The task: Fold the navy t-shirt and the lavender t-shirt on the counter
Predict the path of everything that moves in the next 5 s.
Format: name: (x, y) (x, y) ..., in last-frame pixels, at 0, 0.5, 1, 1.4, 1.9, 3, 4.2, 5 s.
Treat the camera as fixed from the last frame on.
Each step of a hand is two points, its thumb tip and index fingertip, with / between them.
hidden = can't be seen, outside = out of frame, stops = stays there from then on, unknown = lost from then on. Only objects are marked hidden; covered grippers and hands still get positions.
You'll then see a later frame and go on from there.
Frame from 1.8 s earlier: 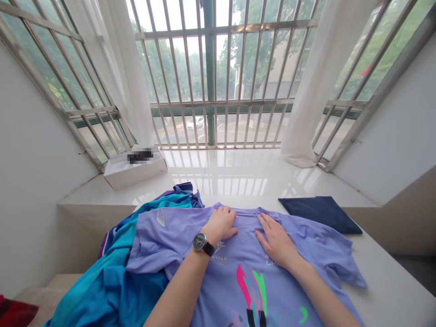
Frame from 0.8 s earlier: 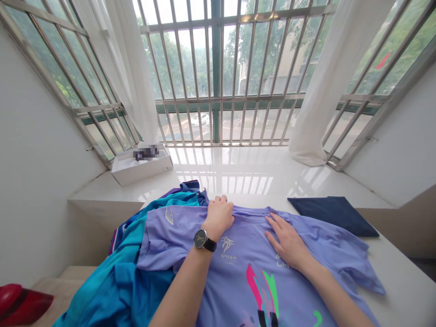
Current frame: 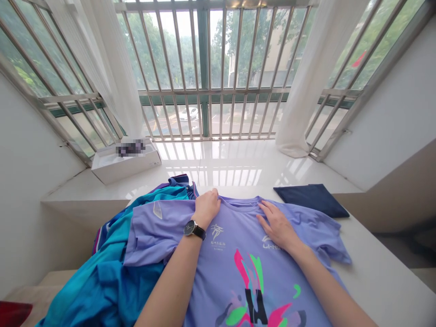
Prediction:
lavender printed t-shirt: (245, 266) (246, 268) (245, 259) (246, 258) (246, 260) (248, 272) (250, 273) (250, 278)
left hand: (219, 200)/(216, 197) (223, 194)/(221, 193) (221, 204)/(216, 193) (216, 192)/(219, 188) (213, 199)/(220, 201) (233, 219)/(224, 204) (278, 235)/(268, 212) (278, 234)/(268, 212)
right hand: (259, 215)/(257, 205) (273, 209)/(273, 200) (262, 203)/(261, 203) (266, 192)/(265, 192) (264, 196)/(263, 195) (265, 204)/(265, 204) (295, 228)/(308, 229) (346, 246)/(340, 245)

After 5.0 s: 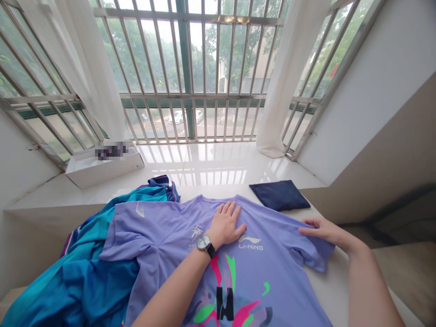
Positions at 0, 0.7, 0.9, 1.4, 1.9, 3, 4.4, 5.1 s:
left hand: (246, 226)/(241, 207) (257, 214)/(255, 206) (256, 217)/(253, 204) (254, 214)/(250, 200) (239, 200)/(233, 199) (236, 198)/(234, 193) (315, 292)/(312, 295) (292, 251)/(298, 248)
right hand: (300, 231)/(298, 231) (303, 205)/(305, 202) (310, 199)/(309, 198) (308, 212)/(308, 211) (308, 223)/(307, 220) (303, 207)/(309, 217) (304, 212)/(301, 213) (301, 208)/(301, 212)

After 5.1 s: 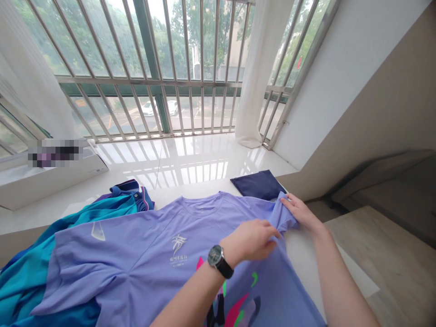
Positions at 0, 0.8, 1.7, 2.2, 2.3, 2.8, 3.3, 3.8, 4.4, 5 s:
left hand: (275, 245)/(280, 240) (249, 196)/(242, 195) (213, 210)/(213, 207) (154, 211)/(160, 210) (149, 211)/(154, 210) (162, 206)/(156, 205) (178, 204)/(173, 202) (174, 199)/(170, 194) (232, 216)/(227, 201) (231, 217)/(226, 200)
right hand: (280, 198)/(280, 201) (282, 200)/(283, 206) (294, 209)/(289, 202) (227, 202)/(217, 200) (226, 201)/(217, 198) (234, 198)/(235, 199) (237, 191)/(239, 191) (262, 205)/(265, 202) (264, 196)/(260, 187) (279, 187)/(276, 187)

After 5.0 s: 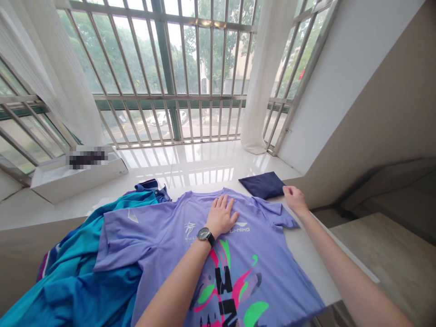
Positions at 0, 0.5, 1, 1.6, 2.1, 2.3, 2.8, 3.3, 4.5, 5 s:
left hand: (238, 213)/(233, 199) (236, 216)/(231, 201) (238, 207)/(232, 200) (235, 191)/(241, 202) (233, 211)/(239, 201) (228, 207)/(235, 198) (231, 206)/(233, 199) (231, 204)/(234, 199) (226, 203)/(230, 198) (225, 203)/(228, 199)
right hand: (282, 187)/(280, 189) (282, 214)/(273, 206) (299, 193)/(294, 196) (246, 188)/(243, 188) (249, 198)/(245, 197) (250, 195)/(247, 196) (261, 214)/(259, 216) (266, 246)/(261, 242) (250, 194)/(253, 201) (257, 189)/(256, 193)

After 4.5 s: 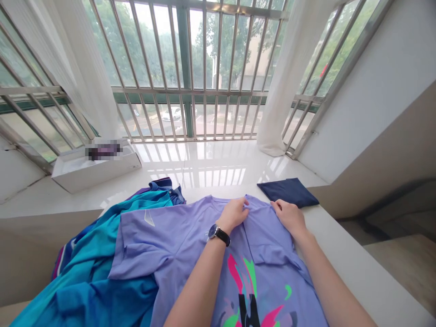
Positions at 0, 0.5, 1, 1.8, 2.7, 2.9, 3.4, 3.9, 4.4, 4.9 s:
lavender printed t-shirt: (240, 272) (239, 273) (238, 270) (240, 290) (238, 280) (239, 283) (240, 286) (244, 285) (240, 271) (240, 273)
left hand: (246, 210)/(249, 205) (244, 211)/(247, 206) (244, 207)/(245, 201) (138, 246)/(122, 262) (129, 255)/(119, 262) (129, 259)/(118, 274) (148, 245)/(156, 244) (211, 221)/(212, 215) (190, 203)/(194, 196) (194, 212)/(193, 211)
right hand: (272, 202)/(274, 210) (282, 198)/(279, 202) (262, 208)/(265, 210) (216, 190)/(217, 194) (193, 215)/(192, 217) (195, 213)/(195, 216) (186, 215)/(188, 221) unknown

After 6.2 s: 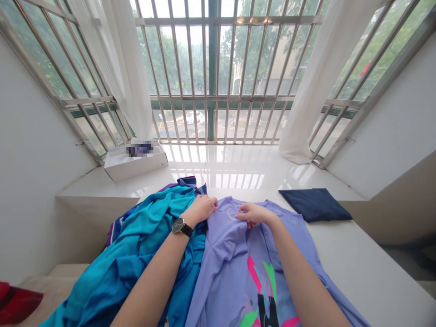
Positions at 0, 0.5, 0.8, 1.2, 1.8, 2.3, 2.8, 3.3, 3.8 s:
left hand: (215, 207)/(217, 207) (214, 207)/(215, 207) (214, 207)/(215, 207) (214, 208)/(215, 208) (214, 208)/(215, 207) (214, 208)/(215, 205) (233, 276)/(226, 251) (225, 264)/(231, 266) (222, 227)/(219, 223)
right hand: (234, 219)/(239, 218) (233, 218)/(244, 220) (234, 224)/(246, 225) (232, 229)/(237, 229) (235, 223)/(232, 226) (238, 238)/(247, 241) (238, 215)/(237, 214) stops

